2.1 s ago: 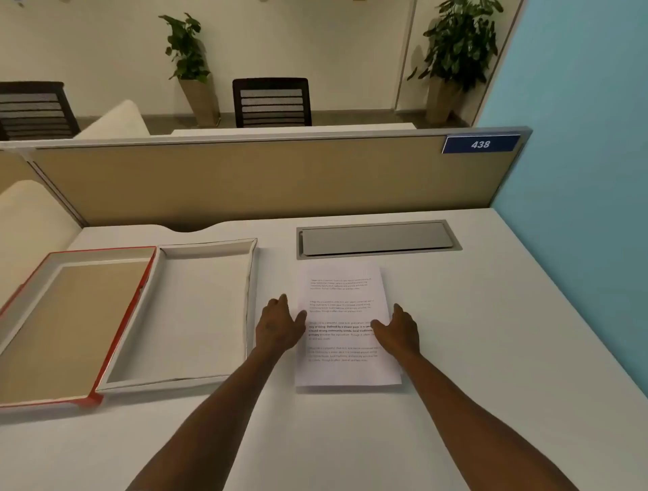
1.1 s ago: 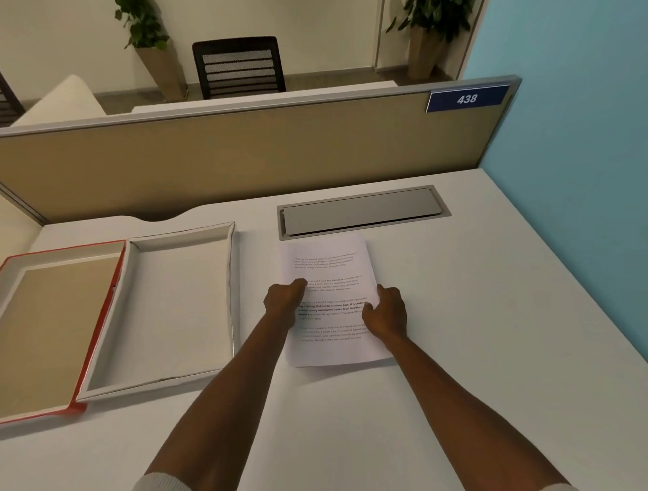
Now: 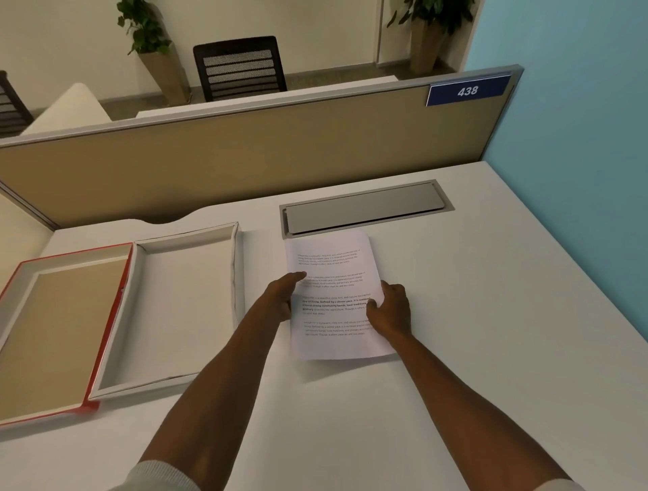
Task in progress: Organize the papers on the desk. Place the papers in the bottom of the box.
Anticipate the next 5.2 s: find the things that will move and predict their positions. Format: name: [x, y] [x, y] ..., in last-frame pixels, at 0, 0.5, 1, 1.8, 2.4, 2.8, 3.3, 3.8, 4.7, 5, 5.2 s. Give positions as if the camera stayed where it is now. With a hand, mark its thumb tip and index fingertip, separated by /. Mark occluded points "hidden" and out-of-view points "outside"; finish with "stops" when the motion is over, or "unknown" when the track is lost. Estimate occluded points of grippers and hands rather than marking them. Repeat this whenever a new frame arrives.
stack of printed papers: [336, 297] [337, 296] [343, 282] [337, 273] [343, 284] [276, 305] [181, 307] [159, 293] [149, 297] [148, 306] [148, 306]
left hand: [310, 275]/[303, 284] [322, 259]/[317, 266] [318, 267]/[315, 257] [312, 277]/[307, 260] [316, 287]/[307, 268] [243, 291]/[239, 279] [158, 313]/[159, 297] [146, 295]/[143, 283] [167, 312]/[154, 290] [167, 318]/[153, 295] [167, 320]/[154, 297]
right hand: [369, 300]/[380, 285] [370, 302]/[378, 289] [376, 249]/[377, 255] [364, 276]/[375, 257] [375, 287]/[385, 272] [313, 286]/[318, 275] [226, 281]/[233, 285] [207, 280]/[216, 282] [180, 321]/[197, 290] [180, 327]/[199, 296] [184, 329]/[201, 301]

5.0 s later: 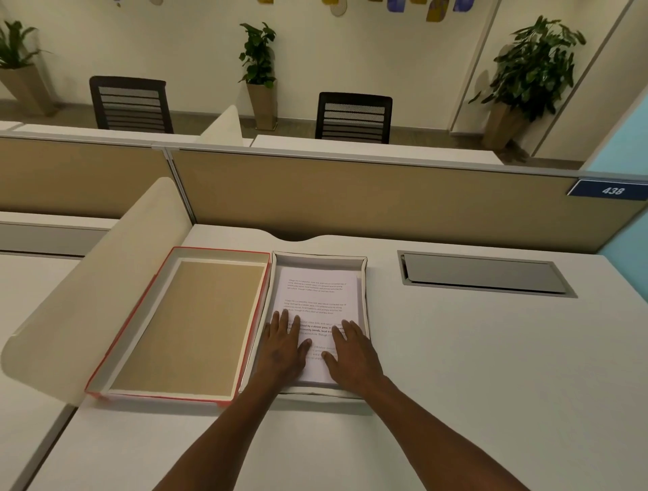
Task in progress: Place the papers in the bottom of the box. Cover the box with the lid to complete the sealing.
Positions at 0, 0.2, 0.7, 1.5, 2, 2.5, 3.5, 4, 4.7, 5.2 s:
red-edged box lid: [188, 322] [188, 322] [188, 322] [203, 322] [212, 307] [212, 300] [302, 305] [314, 306] [318, 318] [318, 321]
left hand: [310, 337]/[296, 310] [310, 339]/[296, 312] [240, 323]/[223, 306] [128, 355]/[119, 343] [138, 318]/[142, 285] [185, 301]/[166, 264] [249, 333]/[243, 330] [266, 335]/[250, 316] [273, 345]/[250, 321] [295, 308]/[274, 282]
right hand: [323, 349]/[337, 322] [328, 353]/[339, 328] [275, 364]/[280, 332] [243, 392]/[244, 357] [239, 352]/[247, 324] [189, 267]/[190, 269] [352, 303]/[359, 301] [365, 321]/[372, 315] [368, 337]/[384, 325] [350, 320]/[370, 297]

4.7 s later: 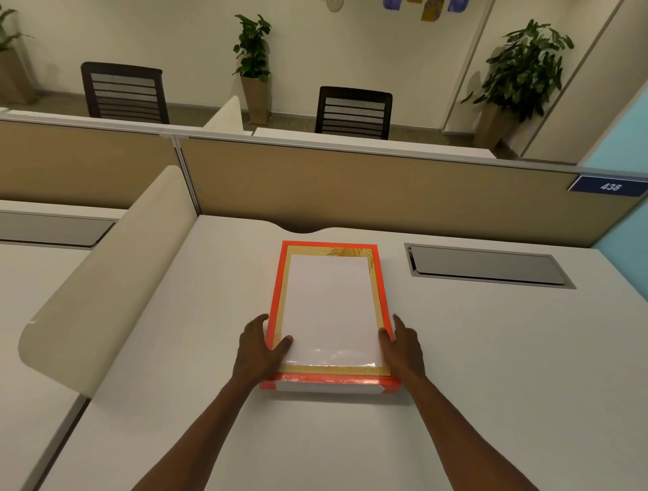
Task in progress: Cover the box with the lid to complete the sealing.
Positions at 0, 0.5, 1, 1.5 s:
left hand: [291, 335]/[266, 313] [311, 299]/[288, 277] [318, 273]/[299, 249] [298, 286]/[275, 264]
right hand: [381, 326]/[394, 316] [364, 310]/[380, 289] [351, 276]/[368, 255] [355, 297]/[375, 278]

